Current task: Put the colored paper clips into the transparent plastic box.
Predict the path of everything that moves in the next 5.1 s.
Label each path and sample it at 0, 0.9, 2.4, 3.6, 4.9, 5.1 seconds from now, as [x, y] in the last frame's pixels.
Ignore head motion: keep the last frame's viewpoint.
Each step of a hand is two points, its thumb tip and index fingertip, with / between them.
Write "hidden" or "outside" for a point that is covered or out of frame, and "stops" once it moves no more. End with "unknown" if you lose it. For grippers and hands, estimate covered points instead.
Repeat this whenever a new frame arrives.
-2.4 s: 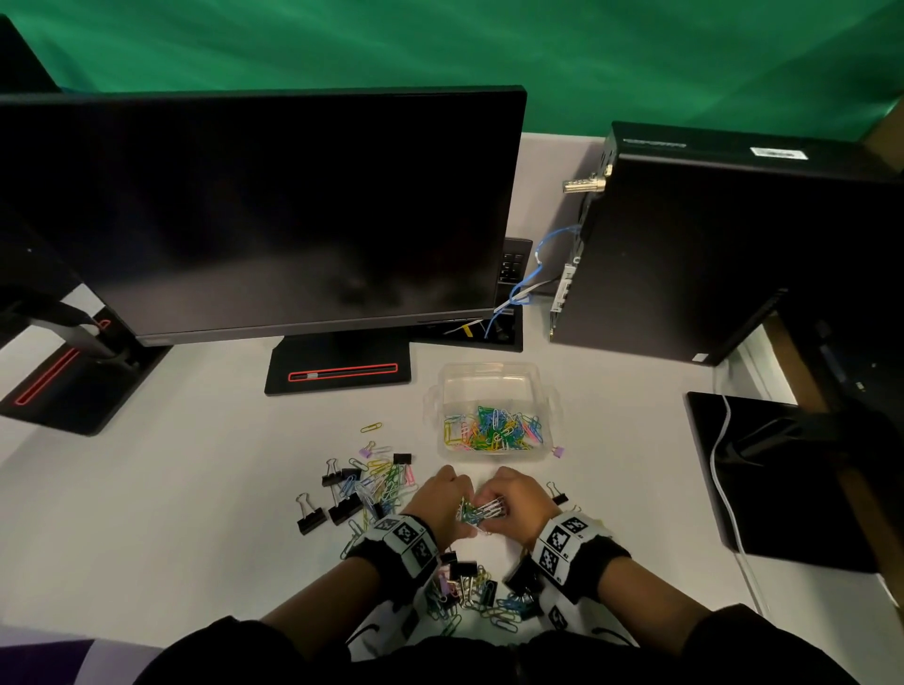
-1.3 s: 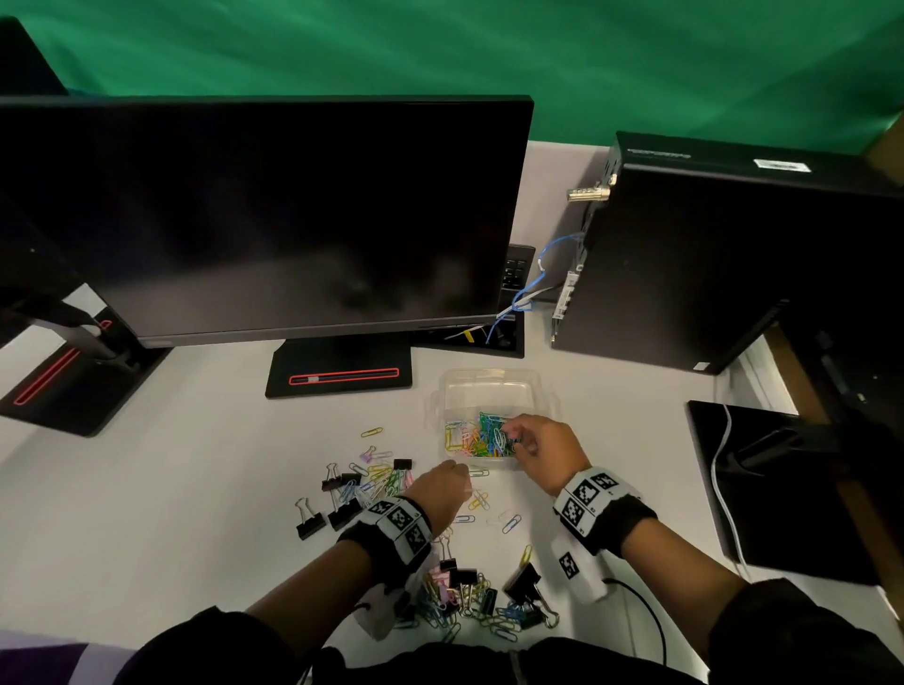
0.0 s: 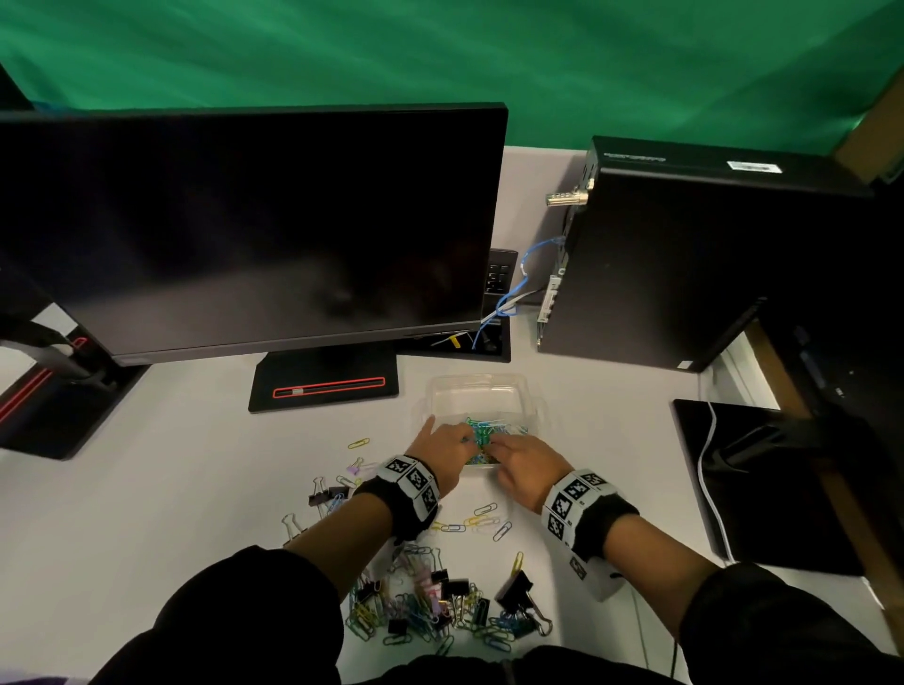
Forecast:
small bunch of colored paper clips: [477, 521] [477, 521] [466, 519] [499, 433] hidden hidden
left hand: [447, 455]/[478, 441] [433, 519]/[434, 478] [451, 518]/[444, 504] [433, 515]/[452, 511] [450, 435]/[468, 421] [443, 437]/[461, 438]
right hand: [497, 467]/[485, 448] [503, 525]/[483, 491] [475, 514]/[476, 506] [498, 442]/[495, 428] [506, 473]/[501, 475] [501, 447]/[499, 437]

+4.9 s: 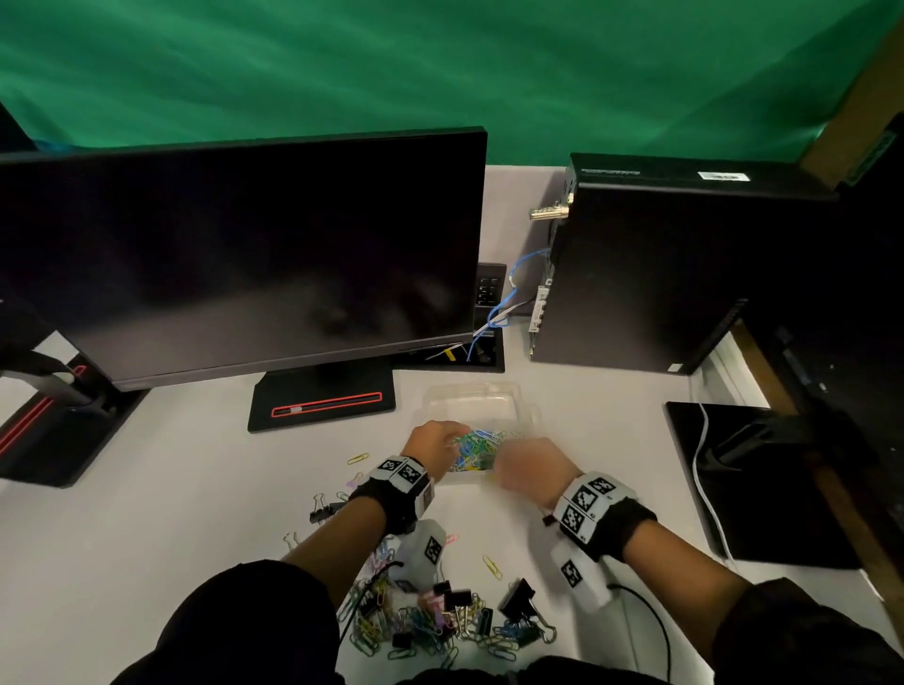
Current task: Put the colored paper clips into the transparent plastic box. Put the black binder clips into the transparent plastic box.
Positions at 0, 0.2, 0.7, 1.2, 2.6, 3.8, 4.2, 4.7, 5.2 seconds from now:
pink paper clip: [452, 540] [452, 540] [448, 535] [462, 498] hidden hidden hidden hidden hidden
pink binder clip: hidden hidden hidden hidden hidden hidden [404, 581] [291, 577] [276, 571]
left hand: [447, 446]/[465, 431] [440, 448]/[458, 448] [455, 542]/[451, 532] [463, 491]/[459, 490] [418, 578]/[434, 564] [436, 573]/[434, 557] [422, 552]/[417, 540] [309, 550]/[303, 544] [301, 542]/[286, 524]
right hand: [503, 481]/[498, 483] [498, 455]/[495, 446] [489, 571]/[485, 561] [495, 556]/[487, 549] [460, 605]/[446, 590] [533, 537]/[522, 524] [491, 542]/[452, 530] [489, 551]/[479, 551] [481, 498]/[475, 490]

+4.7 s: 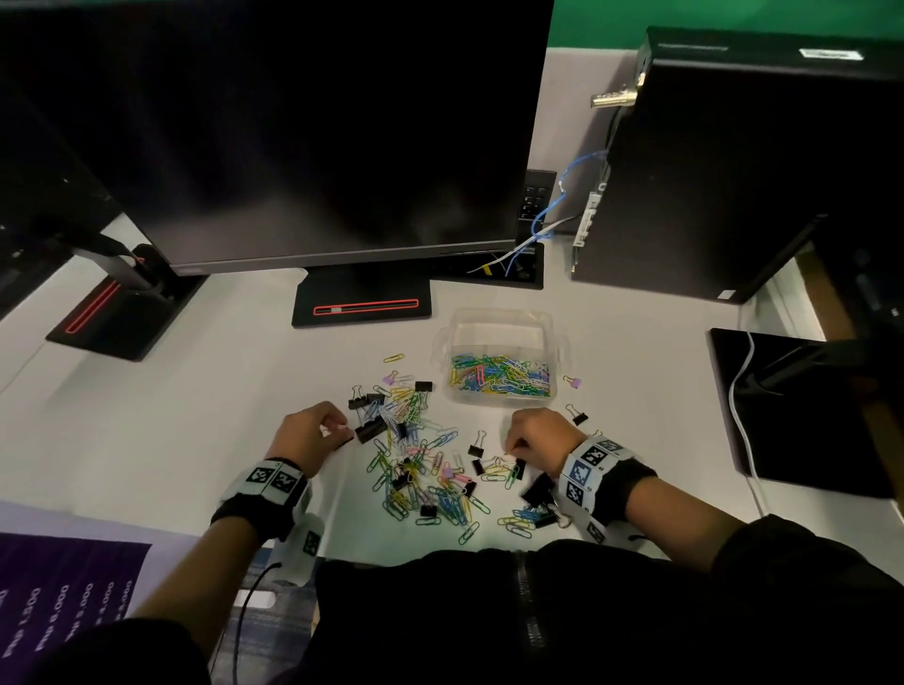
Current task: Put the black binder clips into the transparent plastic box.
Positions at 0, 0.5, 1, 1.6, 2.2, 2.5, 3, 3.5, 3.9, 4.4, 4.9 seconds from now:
small black binder clip: hidden hidden hidden [397, 464] [379, 459] [348, 456] [299, 444] [303, 443] stops
pink binder clip: [336, 429] [323, 423] [285, 442] stops
small black binder clip: [428, 510] [428, 510] [428, 510] [428, 510] [428, 510] [428, 510] [428, 510] [428, 510] [428, 510] [428, 510] [441, 494]
left hand: [348, 429]/[343, 424] [341, 421]/[328, 406] [412, 483]/[416, 464] [400, 470]/[419, 446] [384, 455]/[397, 452] [357, 455]/[370, 448] [307, 445]/[319, 434] [343, 449]/[341, 428] [401, 512]/[387, 430] [405, 494]/[402, 459] [417, 488]/[410, 466]
right hand: [514, 446]/[504, 447] [511, 396]/[505, 389] [491, 416]/[472, 405] [456, 487]/[454, 486] [485, 513]/[440, 502] [469, 503]/[456, 499] [471, 477]/[469, 478] [484, 387]/[483, 382] [499, 375]/[502, 369] [440, 502]/[435, 480] [432, 507]/[437, 491]

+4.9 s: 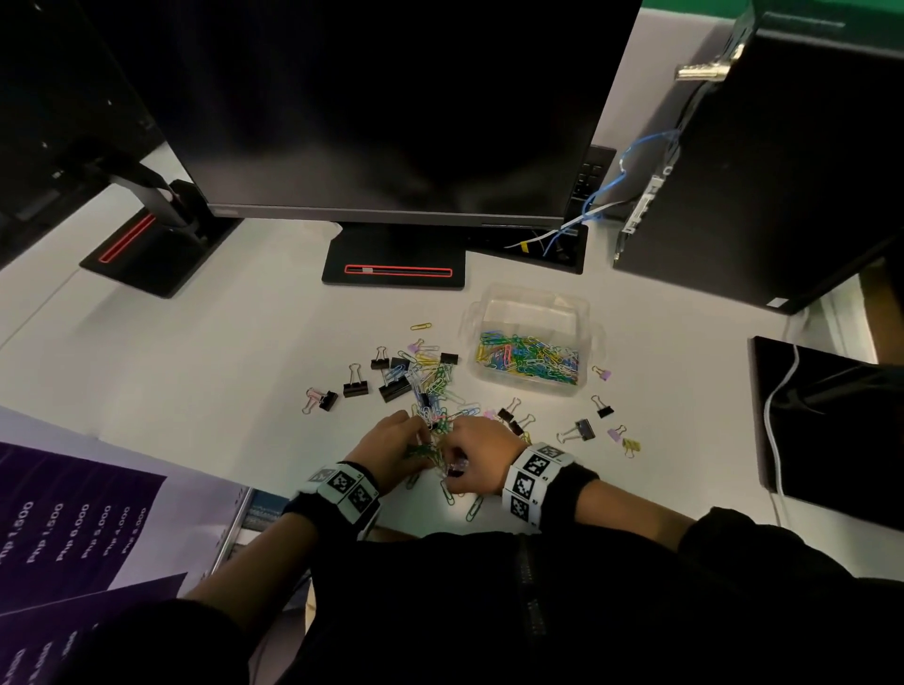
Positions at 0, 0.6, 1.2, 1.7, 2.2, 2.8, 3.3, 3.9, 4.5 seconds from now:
small black binder clip: [456, 468] [523, 415] hidden hidden hidden hidden hidden hidden hidden
bunch of colored paper clips: [431, 449] [444, 447] [444, 447] [436, 458] [436, 461] [439, 463] [454, 455] [449, 435] [474, 406]
left hand: [433, 459]/[428, 437] [418, 444]/[427, 433] [413, 438]/[424, 432] [423, 484]/[429, 422] [437, 474]/[436, 415] [430, 492]/[425, 437] [450, 462]/[447, 445] [441, 442]/[453, 422] [484, 407]/[477, 402]
right hand: [447, 480]/[452, 465] [516, 423]/[510, 416] [500, 470]/[486, 437] [468, 487]/[450, 439] [456, 488]/[440, 442] [466, 501]/[456, 438] [464, 464]/[462, 454] [496, 458]/[488, 456] [507, 464]/[501, 454]

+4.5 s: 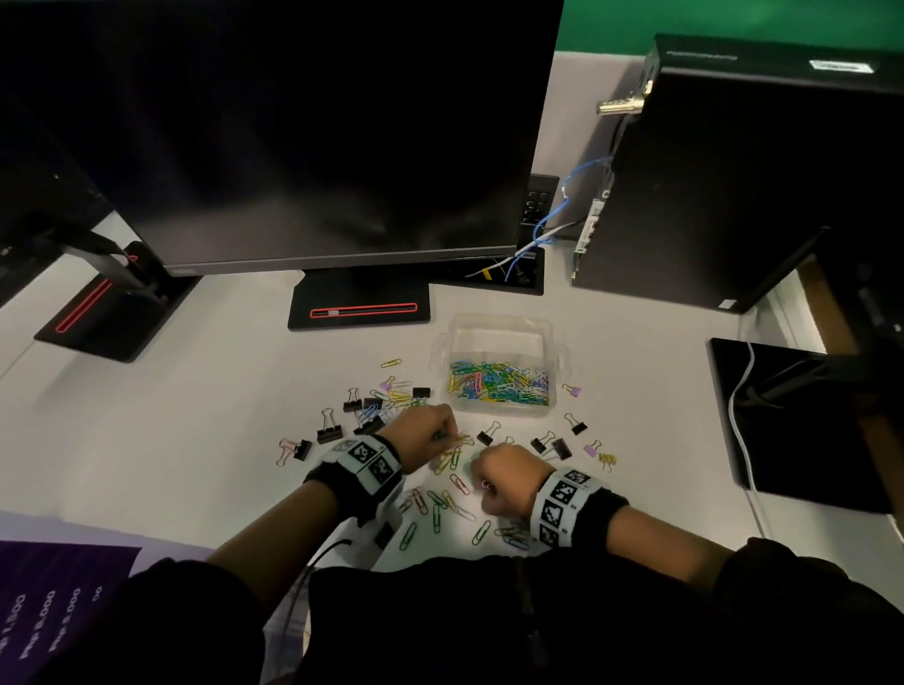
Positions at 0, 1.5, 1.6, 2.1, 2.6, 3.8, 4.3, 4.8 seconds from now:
purple binder clip: hidden hidden hidden [460, 448] [441, 445] hidden hidden hidden
left hand: [459, 439]/[452, 434] [435, 455]/[442, 440] [443, 456]/[452, 436] [461, 449]/[462, 438] [444, 443]/[451, 443] [405, 443]/[402, 435] [404, 465]/[415, 453] [396, 486]/[412, 473]
right hand: [487, 494]/[481, 484] [512, 425]/[497, 429] [509, 445]/[490, 442] [506, 461]/[505, 450] [490, 483]/[475, 458] [461, 446]/[438, 422] [477, 474]/[449, 472] [462, 479]/[426, 463]

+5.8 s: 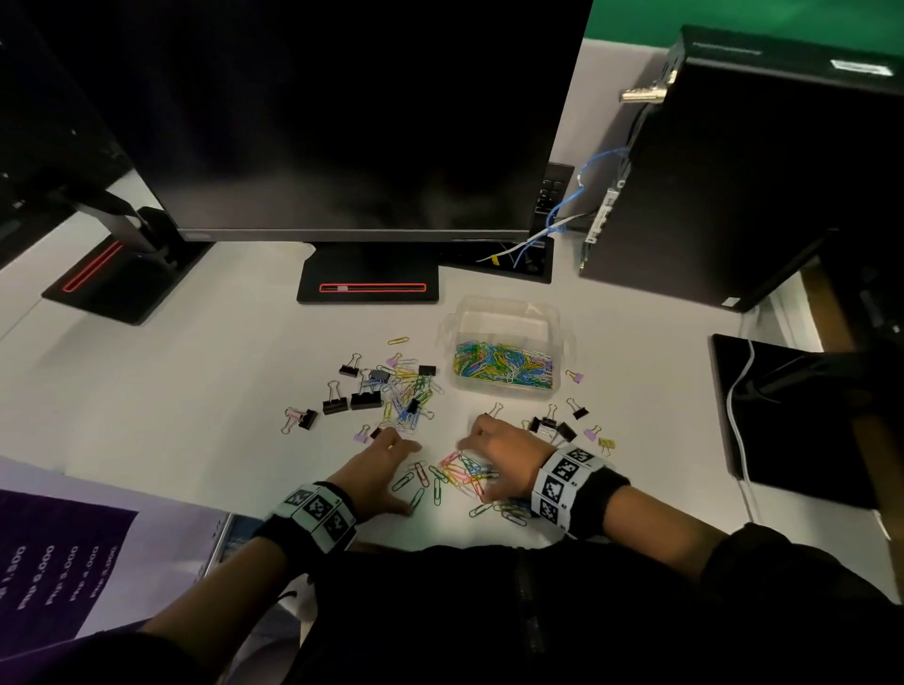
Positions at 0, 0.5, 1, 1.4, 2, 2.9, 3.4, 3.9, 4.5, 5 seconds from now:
large black binder clip: hidden [536, 479] [562, 480] [563, 479] [581, 484] [600, 463] [609, 484] [615, 487] [642, 461] [642, 461]
medium black binder clip: [547, 506] [547, 506] [547, 506] [547, 506] [577, 493] [591, 503] [586, 502] [614, 499] hidden hidden
small black binder clip: hidden hidden hidden hidden [531, 458] [531, 458] hidden hidden [514, 460] [552, 477]
left hand: [417, 510]/[421, 443] [462, 514]/[475, 434] [520, 508]/[526, 466] [535, 491]/[531, 486] [513, 481]/[511, 468] [489, 488]/[495, 441] [527, 496]/[585, 480] [484, 500]/[519, 490] [465, 493]/[492, 477] [493, 468]/[524, 447]
right hand: [482, 493]/[458, 442] [530, 494]/[523, 474] [557, 507]/[548, 479] [557, 506]/[552, 477] [561, 503]/[561, 475] [592, 470]/[581, 459] [579, 517]/[587, 479] [610, 499]/[597, 477] [515, 464]/[511, 455] [566, 483]/[557, 478]

